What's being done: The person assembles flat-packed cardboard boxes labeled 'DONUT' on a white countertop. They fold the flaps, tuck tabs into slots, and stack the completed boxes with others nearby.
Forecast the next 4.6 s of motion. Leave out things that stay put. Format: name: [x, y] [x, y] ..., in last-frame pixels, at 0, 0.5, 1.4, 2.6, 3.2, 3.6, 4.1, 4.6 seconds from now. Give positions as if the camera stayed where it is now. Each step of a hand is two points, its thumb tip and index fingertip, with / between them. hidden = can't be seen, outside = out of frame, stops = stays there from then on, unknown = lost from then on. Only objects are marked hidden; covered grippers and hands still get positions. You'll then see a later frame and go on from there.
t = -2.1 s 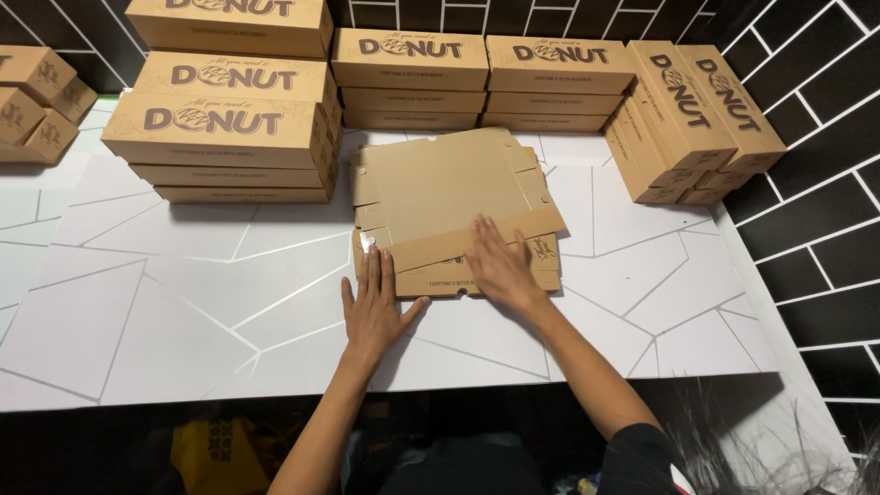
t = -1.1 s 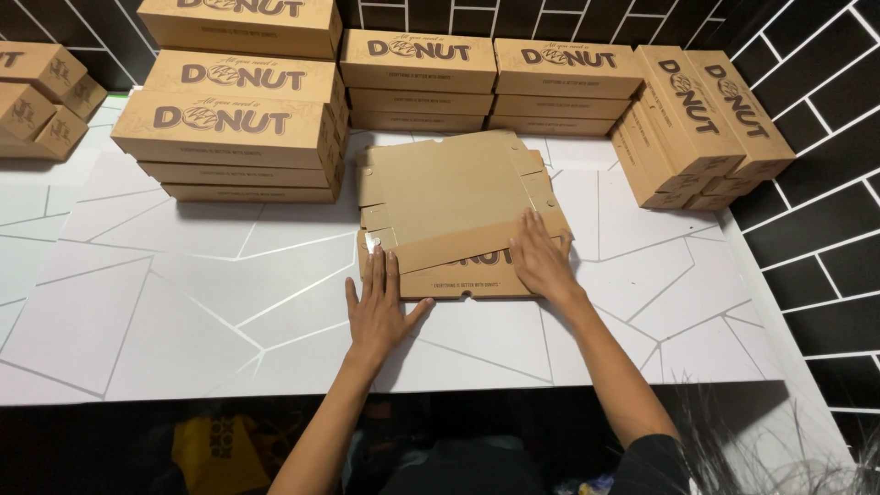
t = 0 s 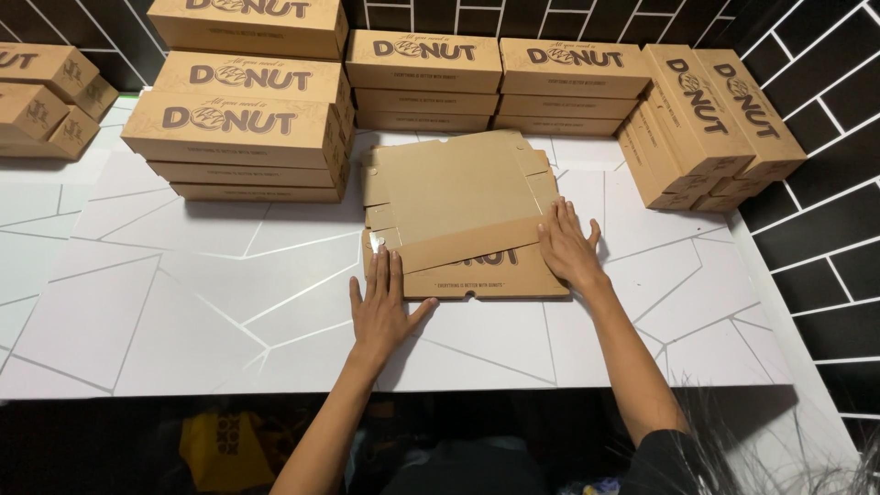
right hand: [540, 224]/[552, 206] [480, 244]/[488, 223] [520, 237]/[532, 218] [516, 239]/[526, 218] [435, 271]/[435, 243] [534, 238]/[541, 218] [439, 260]/[442, 236] [461, 262]/[461, 237]

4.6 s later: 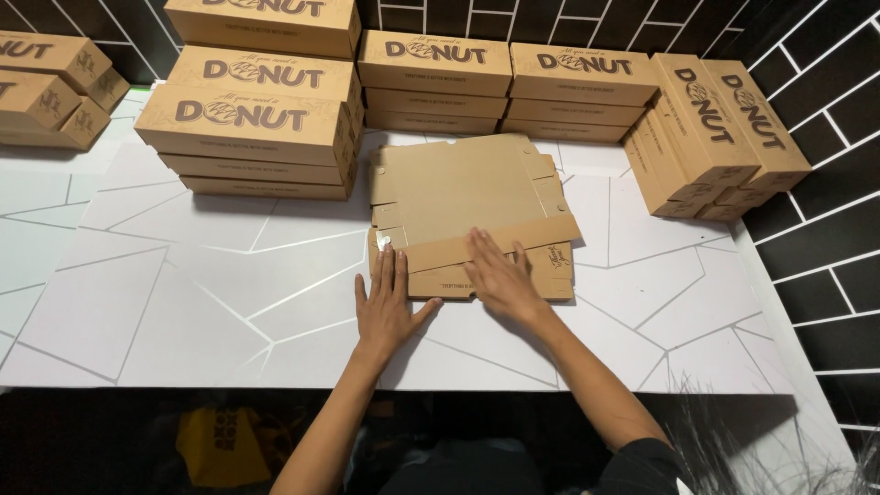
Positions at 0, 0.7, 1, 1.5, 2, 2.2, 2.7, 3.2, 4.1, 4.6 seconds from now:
right hand: [466, 263]/[467, 238] [462, 257]/[469, 234] [412, 285]/[415, 255] [493, 259]/[496, 238] [502, 247]/[511, 228] [451, 262]/[459, 237] [459, 260]/[462, 237] [532, 240]/[542, 221] [463, 263]/[463, 240] [497, 249]/[506, 228]

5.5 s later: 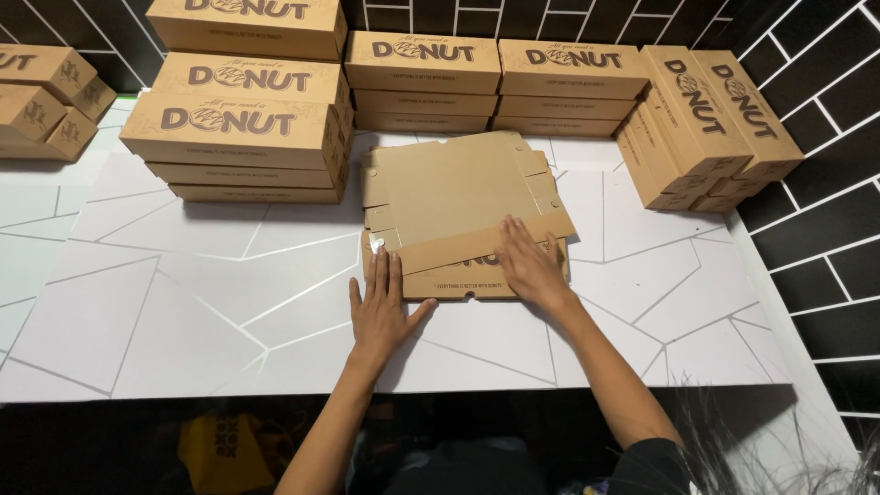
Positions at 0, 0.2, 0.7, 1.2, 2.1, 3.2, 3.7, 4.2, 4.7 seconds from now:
right hand: [497, 245]/[502, 224] [535, 236]/[543, 217] [442, 262]/[453, 235] [443, 269]/[445, 244] [420, 270]/[427, 244] [461, 253]/[475, 229] [421, 272]/[426, 245] [527, 239]/[539, 220] [413, 283]/[421, 252]

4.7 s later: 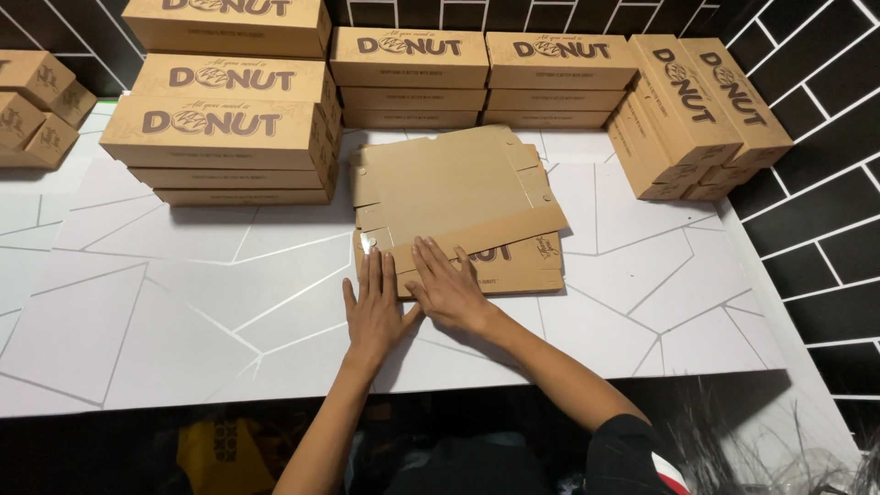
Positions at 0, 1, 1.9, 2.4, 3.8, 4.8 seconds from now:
right hand: [405, 281]/[413, 250] [467, 248]/[477, 224] [526, 231]/[535, 213] [405, 274]/[408, 246] [477, 248]/[479, 227] [471, 254]/[473, 230]

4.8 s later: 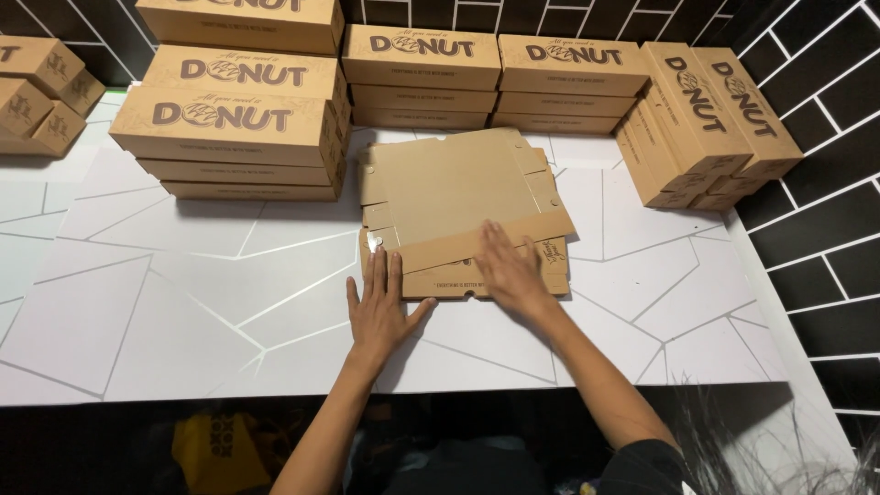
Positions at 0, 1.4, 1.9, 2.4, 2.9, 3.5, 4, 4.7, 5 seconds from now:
right hand: [478, 255]/[479, 232] [503, 240]/[518, 221] [410, 278]/[414, 249] [518, 238]/[527, 221] [410, 271]/[418, 241] [490, 244]/[501, 223] [413, 270]/[423, 242] [519, 240]/[527, 221] [474, 250]/[483, 227]

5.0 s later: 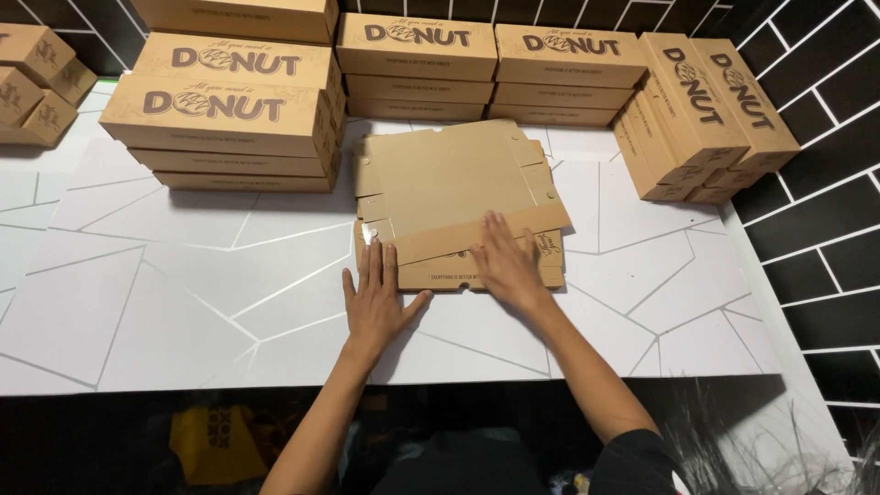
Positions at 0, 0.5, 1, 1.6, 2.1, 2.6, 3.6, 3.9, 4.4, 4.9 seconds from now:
right hand: [473, 242]/[482, 220] [422, 265]/[420, 240] [504, 236]/[517, 216] [409, 267]/[410, 237] [523, 232]/[531, 213] [401, 274]/[407, 244] [450, 242]/[460, 220] [392, 276]/[397, 246] [514, 228]/[520, 209] [416, 260]/[419, 234]

